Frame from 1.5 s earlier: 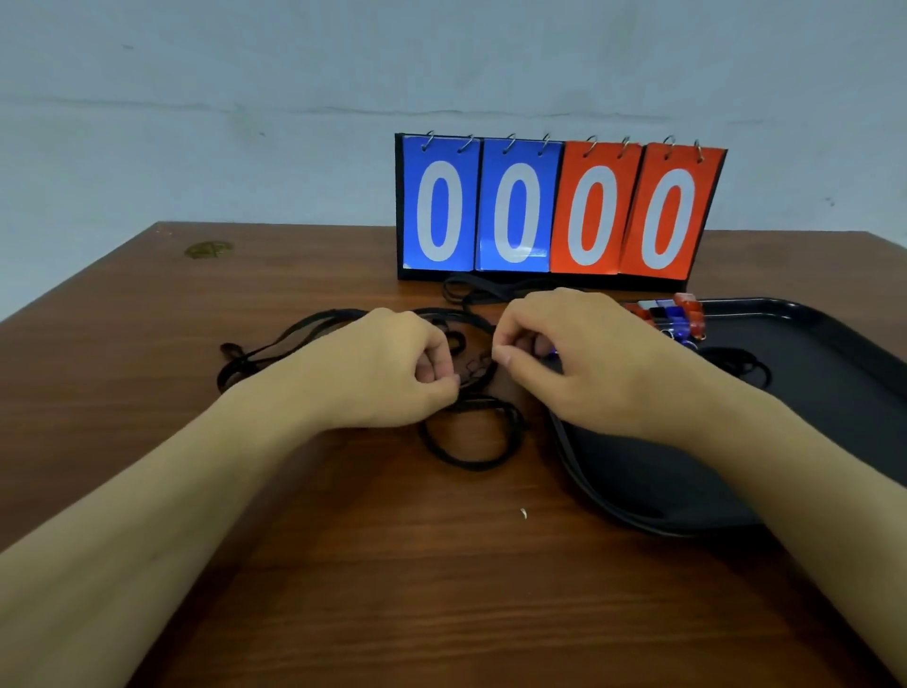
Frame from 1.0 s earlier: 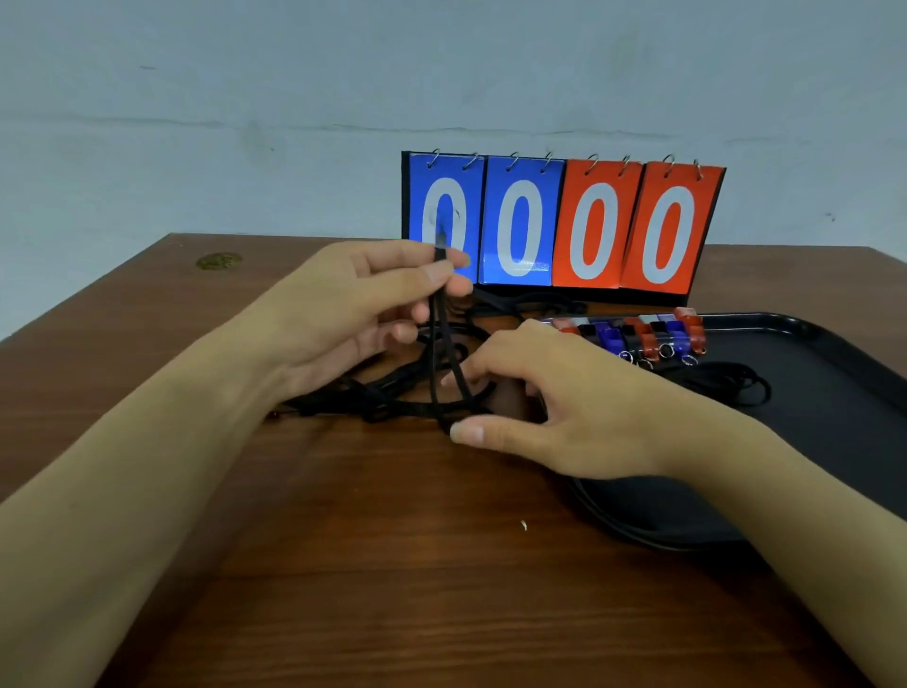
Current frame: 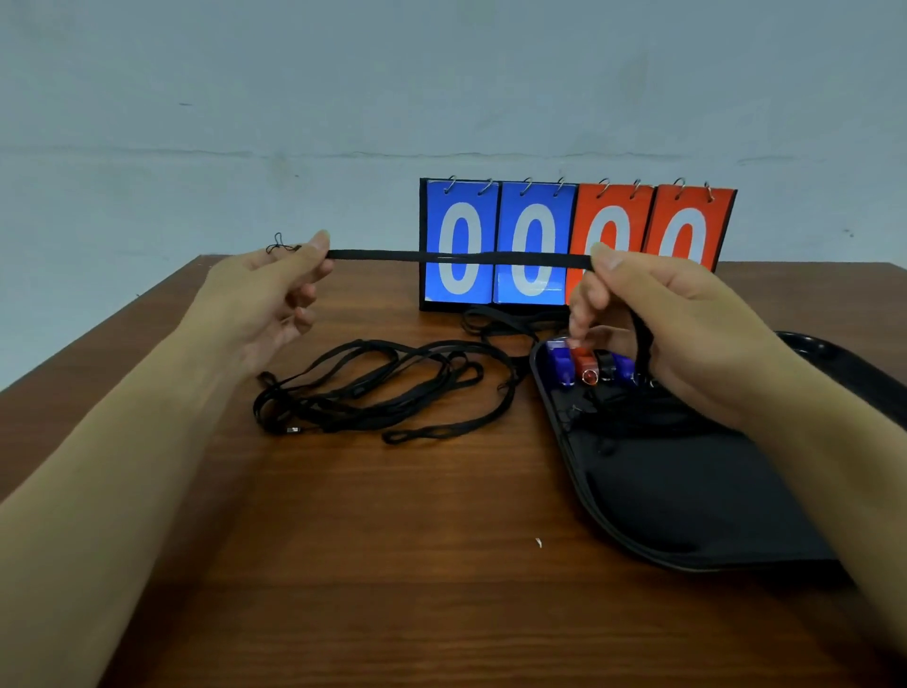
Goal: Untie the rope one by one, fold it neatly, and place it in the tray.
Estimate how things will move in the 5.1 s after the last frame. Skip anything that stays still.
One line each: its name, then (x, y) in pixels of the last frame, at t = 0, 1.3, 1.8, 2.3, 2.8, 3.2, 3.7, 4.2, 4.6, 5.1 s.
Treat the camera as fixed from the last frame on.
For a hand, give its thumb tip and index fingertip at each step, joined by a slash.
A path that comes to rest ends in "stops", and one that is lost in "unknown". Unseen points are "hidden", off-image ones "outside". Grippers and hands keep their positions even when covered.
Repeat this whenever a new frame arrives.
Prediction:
black lanyard: (496, 258) (549, 252) (567, 283) (540, 285) (554, 292) (542, 296) (548, 296) (542, 289) (546, 320) (669, 397)
left hand: (328, 232)/(319, 255) (415, 283)/(427, 285) (458, 285)/(475, 296) (459, 290)/(482, 303) (523, 331)/(540, 333) (516, 316)/(541, 318) (529, 332)/(549, 327) (446, 337)/(445, 334) (455, 342)/(459, 336) (589, 406)/(595, 394)
right hand: (595, 251)/(591, 319) (620, 235)/(610, 249) (591, 254)/(579, 267) (593, 259)/(579, 266) (581, 255)/(552, 254) (561, 283)/(525, 284) (569, 274)/(537, 278) (648, 229)/(633, 211) (640, 289)/(634, 297) (732, 374)/(756, 393)

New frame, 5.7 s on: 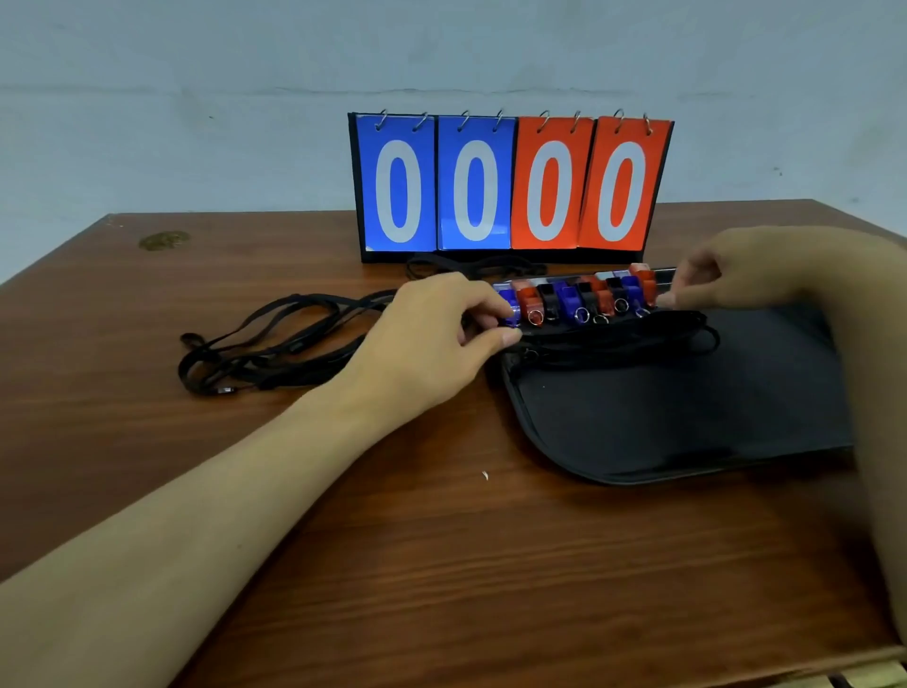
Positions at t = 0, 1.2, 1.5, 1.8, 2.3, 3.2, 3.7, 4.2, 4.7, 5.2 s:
black lanyard: hidden (447, 325) (437, 286) (485, 287) (508, 223) (493, 229) (521, 187) (478, 269) (474, 246) (457, 282)
left hand: (517, 326)/(516, 310) (454, 362)/(441, 350) (444, 303)/(436, 309) (493, 323)/(492, 334) (466, 360)/(460, 385) (457, 311)/(470, 290) (368, 285)/(388, 267) (447, 291)/(459, 317) (371, 240)/(381, 262) (386, 209)/(407, 220)
right hand: (655, 300)/(678, 306) (500, 309)/(485, 303) (495, 294)/(474, 277) (499, 263)/(445, 259) (540, 196)/(509, 194) (526, 219)/(495, 213) (560, 185)/(531, 173) (519, 243)/(491, 239) (530, 239)/(505, 257) (508, 290)/(487, 310)

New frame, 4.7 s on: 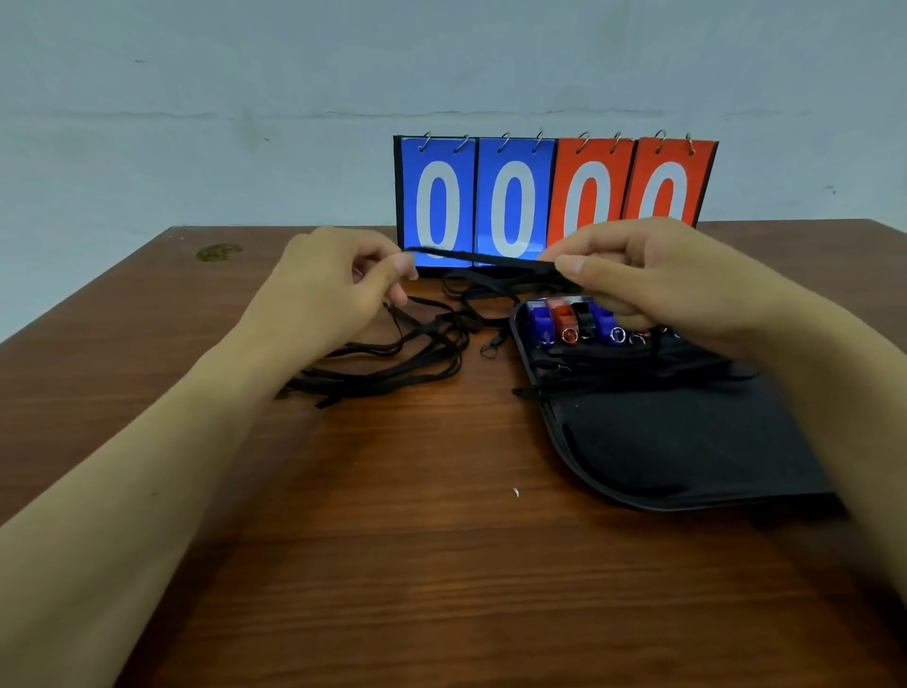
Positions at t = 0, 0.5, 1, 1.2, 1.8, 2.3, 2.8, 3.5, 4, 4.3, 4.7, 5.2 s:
black lanyard: (510, 264) (493, 299) (497, 271) (526, 234) (571, 162) (546, 246) (528, 247) (548, 236) (576, 269) (602, 296) (648, 329) (651, 346)
left hand: (410, 256)/(419, 277) (428, 228)/(447, 239) (475, 257)/(488, 252) (420, 227)/(435, 234) (393, 269)/(397, 286) (518, 322)/(536, 333) (501, 297)/(530, 320) (528, 298)/(549, 328) (510, 321)/(522, 332) (529, 326)/(538, 331) (582, 341)/(580, 333) (503, 298)/(498, 315)
right hand: (567, 258)/(540, 275) (544, 308)/(522, 327) (509, 281)/(526, 339) (546, 233)/(569, 290) (653, 123)/(648, 164) (588, 183)/(534, 201) (570, 210)/(532, 231) (572, 202)/(547, 215) (644, 202)/(639, 244) (668, 267)/(668, 276) (720, 304)/(738, 318) (655, 271)/(654, 284)

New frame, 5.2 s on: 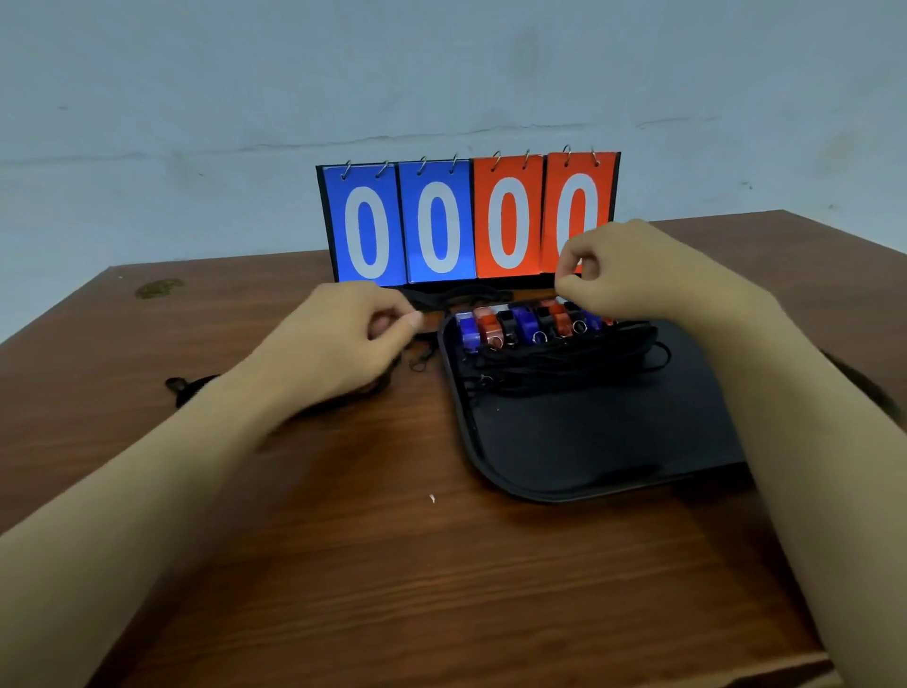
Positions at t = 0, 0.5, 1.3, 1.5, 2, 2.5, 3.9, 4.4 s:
black lanyard: hidden hidden (410, 345) (404, 329) (394, 307) (419, 312) (412, 241) (425, 290)
left hand: (420, 314)/(420, 330) (360, 369)/(336, 343) (419, 351)/(421, 342) (395, 312)/(397, 319) (357, 236)/(357, 250) (381, 312)/(374, 357) (279, 250)/(302, 264) (410, 305)/(436, 308)
right hand: (562, 278)/(564, 290) (490, 305)/(484, 311) (451, 320)/(442, 326) (455, 311)/(442, 315) (387, 338)/(373, 333) (440, 270)/(443, 294) (494, 222)/(455, 214) (443, 268)/(409, 246)

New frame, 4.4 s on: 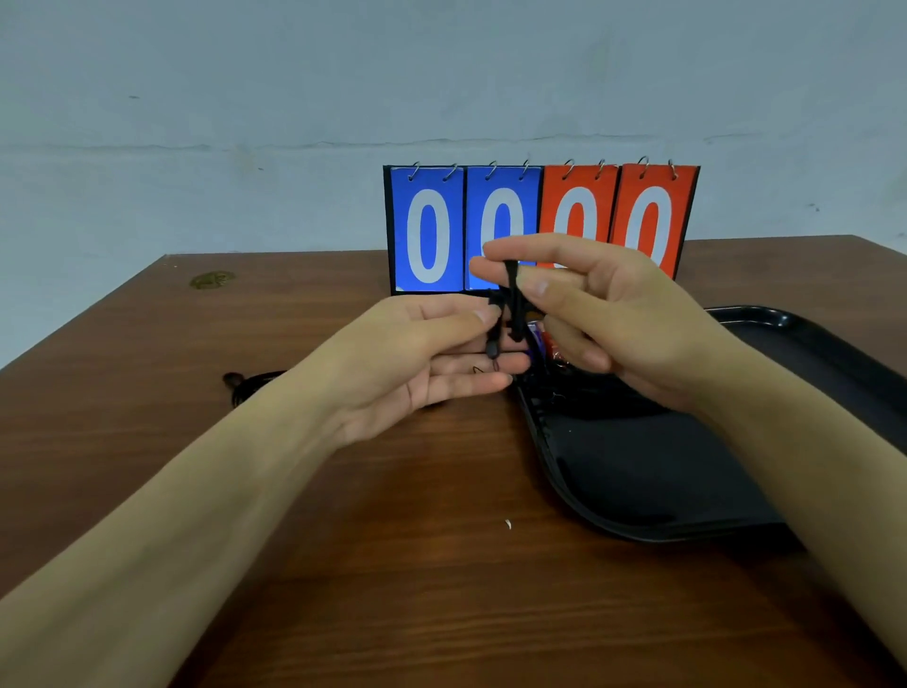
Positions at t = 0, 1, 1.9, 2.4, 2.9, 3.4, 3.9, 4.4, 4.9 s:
black lanyard: (510, 302) (521, 275) (570, 313) (648, 357) (644, 367) (644, 367) hidden hidden hidden
black lanyard: hidden hidden (339, 374) (339, 374) (339, 374) (339, 374) (339, 374) (420, 357) (451, 297)
left hand: (495, 317)/(519, 321) (474, 314)/(493, 330) (475, 346)/(500, 343) (560, 379)/(575, 356) (553, 380)/(570, 365) (539, 360)/(554, 347) (428, 352)/(409, 309) (416, 360)/(418, 349) (445, 267)/(451, 286)
right hand: (534, 280)/(498, 255) (573, 270)/(547, 236) (659, 287)/(648, 291) (724, 334)/(732, 347) (714, 350)/(686, 337) (648, 274)/(634, 289) (591, 296)/(575, 304) (577, 307)/(563, 314) (540, 306)/(524, 281)

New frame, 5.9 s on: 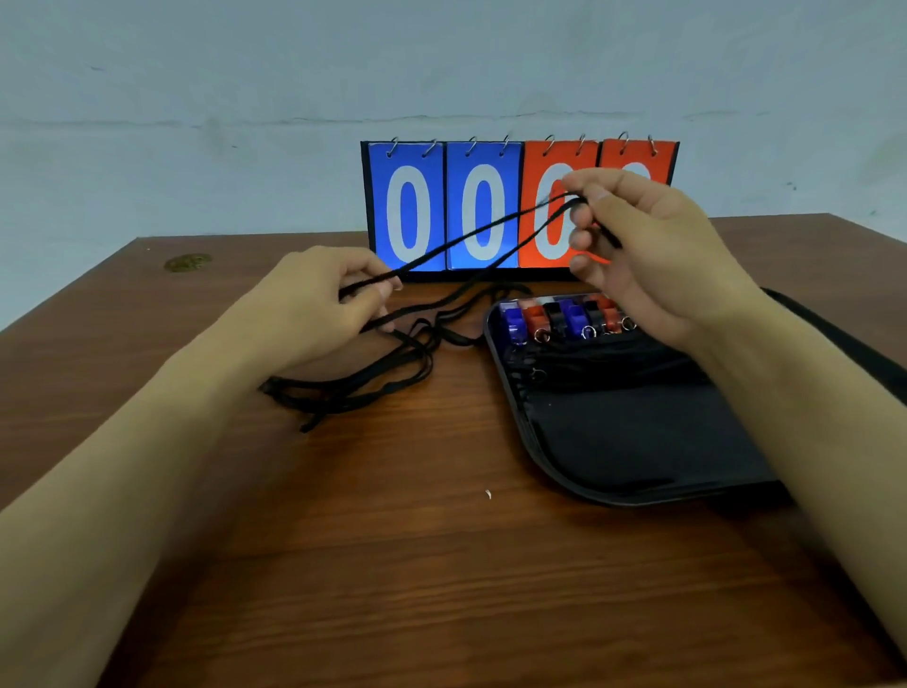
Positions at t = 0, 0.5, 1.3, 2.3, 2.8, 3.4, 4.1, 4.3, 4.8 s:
black lanyard: (489, 230) (516, 223) (473, 270) (479, 276) (508, 362) (458, 272) (439, 263) (433, 258) (432, 277)
left hand: (392, 282)/(404, 292) (350, 271)/(368, 293) (428, 252)/(433, 275) (397, 209)/(424, 238) (467, 255)/(458, 284) (354, 197)/(358, 254) (312, 185)/(343, 219) (282, 186)/(302, 218) (242, 241)/(259, 233)
right hand: (587, 194)/(558, 187) (668, 170)/(653, 151) (519, 243)/(493, 275) (471, 293)/(483, 345) (465, 294)/(449, 340) (468, 295)/(495, 354) (486, 279)/(489, 333) (494, 270)/(507, 325) (495, 278)/(521, 330)

